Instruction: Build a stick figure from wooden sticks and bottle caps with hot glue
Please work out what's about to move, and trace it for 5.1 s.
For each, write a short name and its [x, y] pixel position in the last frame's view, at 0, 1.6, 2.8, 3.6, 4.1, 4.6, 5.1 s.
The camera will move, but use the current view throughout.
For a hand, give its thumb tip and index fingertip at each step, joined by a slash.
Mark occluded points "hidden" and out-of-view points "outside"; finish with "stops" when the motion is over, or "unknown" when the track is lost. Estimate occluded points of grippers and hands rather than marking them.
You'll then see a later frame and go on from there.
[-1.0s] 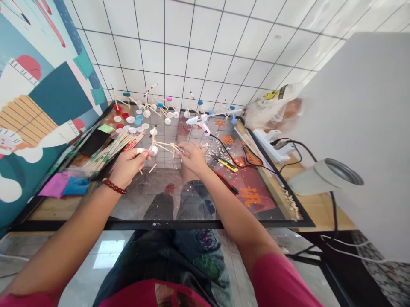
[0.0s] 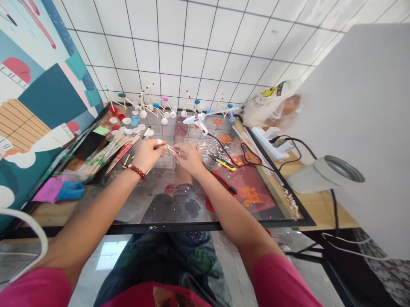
wooden stick tricycle figure with white bottle cap wheels: [168, 148] [160, 149] [160, 152] [160, 148] stops
left hand: [166, 147]/[167, 145] [134, 149]/[131, 148] [150, 160]/[150, 146] [153, 160]/[152, 151] [153, 160]/[152, 150] [154, 159]/[153, 149] [154, 160]/[152, 147]
right hand: [173, 153]/[171, 149] [174, 150]/[174, 140] [178, 149]/[176, 138] [168, 150]/[166, 144] [167, 148]/[164, 146] [166, 148]/[165, 147] [173, 147]/[173, 139]

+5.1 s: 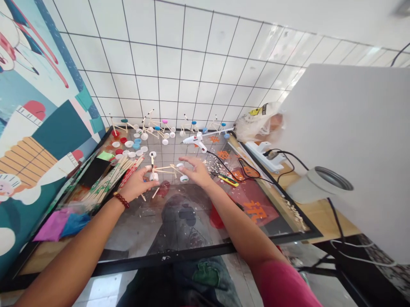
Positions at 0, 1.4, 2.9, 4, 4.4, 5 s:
wooden stick tricycle figure with white bottle cap wheels: [165, 170] [165, 171] [162, 172] [158, 173] stops
left hand: [161, 183]/[157, 168] [159, 182]/[158, 173] [153, 171]/[148, 160] [167, 176]/[167, 189] [167, 177]/[167, 188] [161, 168]/[161, 180]

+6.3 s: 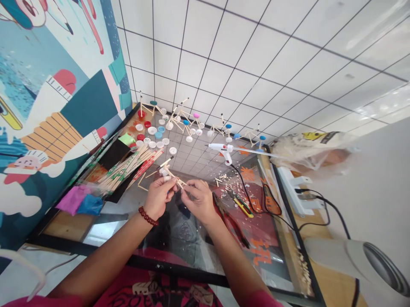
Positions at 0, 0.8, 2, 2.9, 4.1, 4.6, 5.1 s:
left hand: [180, 178]/[178, 181] [180, 179]/[178, 182] [179, 184]/[177, 184] [167, 183]/[165, 168] [162, 181]/[161, 168] stops
right hand: [184, 190]/[180, 190] [186, 191]/[182, 192] [186, 189]/[184, 189] [186, 184]/[186, 181] [186, 182]/[184, 177] [184, 182]/[184, 173] [186, 178]/[183, 176]

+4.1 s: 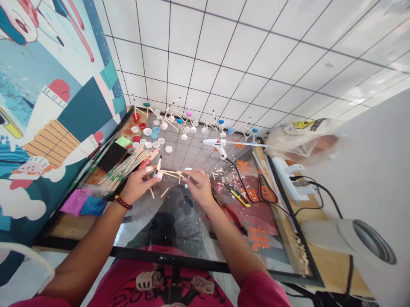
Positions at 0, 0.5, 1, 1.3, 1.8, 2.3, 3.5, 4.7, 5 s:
right hand: [183, 178]/[181, 174] [181, 178]/[180, 170] [183, 174]/[179, 173] [183, 174]/[180, 172] [184, 175]/[181, 173] [180, 178]/[181, 170] [181, 180]/[177, 173] [206, 186]/[204, 179] [182, 176]/[179, 169]

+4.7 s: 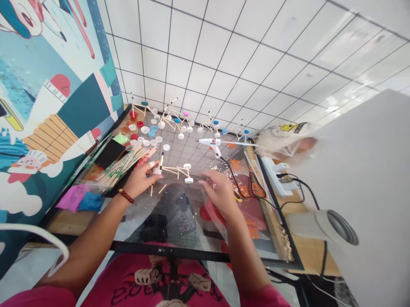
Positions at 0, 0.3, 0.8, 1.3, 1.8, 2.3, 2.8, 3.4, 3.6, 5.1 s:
right hand: [203, 182]/[201, 175] [179, 173]/[177, 166] [179, 172]/[175, 169] [178, 171]/[176, 168] [178, 171]/[175, 169] [178, 171]/[175, 169] [178, 171]/[176, 170] [180, 175]/[184, 162] [186, 173]/[188, 161] [177, 172]/[175, 170]

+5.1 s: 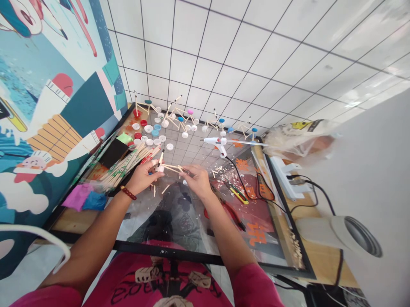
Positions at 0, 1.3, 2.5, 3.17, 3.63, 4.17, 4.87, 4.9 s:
left hand: [163, 174]/[163, 162] [163, 174]/[163, 162] [164, 174]/[163, 161] [165, 175]/[159, 155] [153, 171]/[147, 155] [226, 241]/[227, 250] [149, 183]/[149, 181] [149, 180]/[148, 179]
right hand: [180, 172]/[178, 169] [180, 172]/[178, 170] [176, 177]/[180, 165] [198, 163]/[194, 159] [203, 163]/[198, 163] [209, 208]/[174, 211] [181, 232]/[174, 233] [180, 234]/[173, 234]

